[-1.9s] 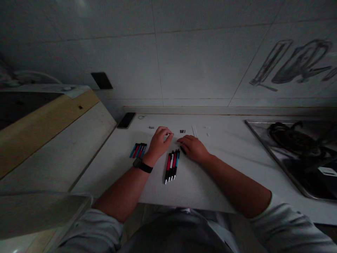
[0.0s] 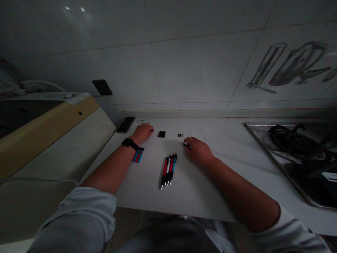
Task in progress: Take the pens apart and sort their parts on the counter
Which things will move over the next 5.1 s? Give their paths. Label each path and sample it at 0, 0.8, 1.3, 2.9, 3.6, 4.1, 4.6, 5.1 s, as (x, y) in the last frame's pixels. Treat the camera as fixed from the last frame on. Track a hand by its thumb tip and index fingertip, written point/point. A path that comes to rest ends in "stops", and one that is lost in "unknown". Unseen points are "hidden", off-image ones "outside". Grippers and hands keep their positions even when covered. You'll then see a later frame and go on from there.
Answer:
blue click pen (barrel): (174, 167) (174, 167) (174, 167) (174, 167) (176, 171) (179, 148) (176, 139) (177, 140)
black pen grip section: (188, 145) (186, 143) (183, 141) (164, 132) hidden hidden hidden hidden
black pen grip section: (172, 176) (172, 176) (172, 176) (172, 176) (174, 176) (181, 158) (187, 141) (187, 140)
left hand: (151, 132)/(153, 131) (150, 132)/(155, 127) (182, 148)/(189, 136) (164, 137)/(168, 131) (168, 137)/(171, 135) (176, 148)/(178, 143) (170, 139)/(170, 138) (170, 138)/(171, 138)
right hand: (187, 147)/(185, 143) (186, 146)/(182, 142) (185, 140)/(186, 136) (184, 144)/(182, 141) (177, 165)/(179, 163) (185, 153)/(182, 148) (185, 143)/(184, 142) (186, 142)/(185, 140)

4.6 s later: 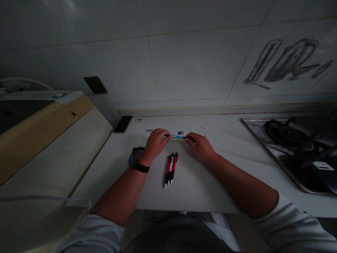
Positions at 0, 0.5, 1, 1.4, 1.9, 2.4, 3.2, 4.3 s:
blue click pen (barrel): (177, 137) (178, 138) (178, 138) (177, 137) (178, 140) (178, 140) (169, 142) (144, 154)
left hand: (171, 137)/(171, 136) (170, 136)/(171, 137) (170, 137)/(171, 136) (171, 137)/(171, 136) (171, 138)/(172, 137) (171, 139)/(172, 137) (166, 137)/(165, 135) (151, 146)/(151, 145)

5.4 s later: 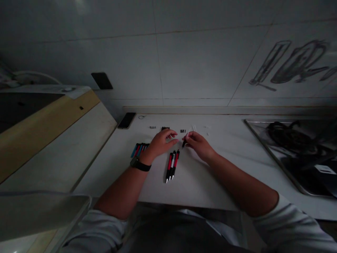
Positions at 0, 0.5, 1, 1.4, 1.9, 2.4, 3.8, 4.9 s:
black pen grip section: (184, 143) (174, 141) (175, 139) (173, 137) (174, 138) (174, 137) (170, 133) (169, 132)
thin white ink refill: (189, 132) (188, 134) (189, 134) (203, 126) hidden hidden hidden hidden
left hand: (177, 140)/(176, 135) (177, 143)/(178, 140) (178, 141)/(177, 139) (177, 140)/(176, 138) (176, 140)/(177, 138) (177, 139)/(177, 137) (173, 135)/(172, 133) (172, 134)/(171, 132)
right hand: (185, 137)/(187, 139) (190, 134)/(192, 135) (189, 135)/(190, 135) (202, 127)/(201, 125) (201, 131)/(200, 130) (189, 135)/(187, 132) (189, 130)/(188, 130) (185, 132)/(184, 131)

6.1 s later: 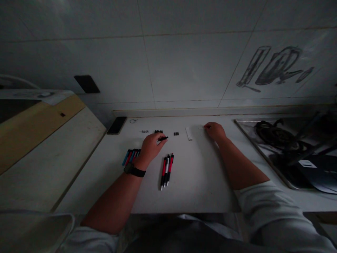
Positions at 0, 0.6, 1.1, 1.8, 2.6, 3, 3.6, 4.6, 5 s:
black pen grip section: (163, 138) (163, 138) (163, 139) (174, 140) (174, 141) (174, 140) (177, 138) (175, 141) (175, 142)
left hand: (166, 140)/(165, 137) (167, 141)/(166, 138) (168, 141)/(167, 139) (170, 143)/(171, 140) (169, 141)/(170, 141) (169, 141)/(170, 142) (164, 136)/(164, 138) (148, 132)/(149, 131) (147, 133)/(148, 132)
right hand: (206, 128)/(205, 127) (205, 129)/(203, 128) (207, 126)/(206, 123) (180, 139)/(180, 144) (179, 141)/(178, 142) (177, 141)/(177, 140) (179, 141)/(179, 139) (177, 144)/(177, 141) (177, 144)/(176, 142)

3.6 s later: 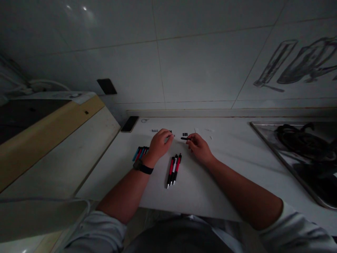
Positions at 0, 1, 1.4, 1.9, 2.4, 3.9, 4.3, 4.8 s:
black pen grip section: (185, 138) (184, 141) (184, 142) (183, 143) (185, 141) (171, 132) stops
left hand: (172, 136)/(173, 138) (157, 131)/(159, 131) (157, 132)/(158, 131) (157, 132)/(157, 131) (162, 133)/(167, 127) (171, 137)/(173, 131) (152, 125)/(154, 121) (153, 132)/(155, 128)

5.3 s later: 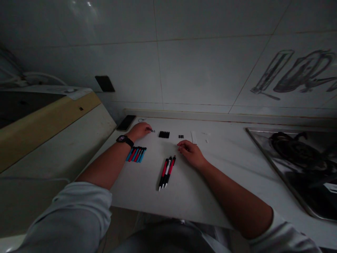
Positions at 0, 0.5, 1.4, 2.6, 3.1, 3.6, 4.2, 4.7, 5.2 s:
red click pen: (171, 170) (171, 170) (171, 170) (173, 172) (179, 151) (177, 143) stops
left hand: (150, 132)/(151, 131) (150, 131)/(152, 131) (150, 132)/(151, 131) (171, 139)/(174, 136) (175, 150)/(178, 144) (169, 141)/(170, 140) stops
right hand: (180, 148)/(178, 146) (180, 149)/(178, 146) (179, 150)/(177, 148) (176, 165)/(177, 163) (180, 155)/(179, 148) (184, 147)/(182, 146) (185, 143)/(183, 142) stops

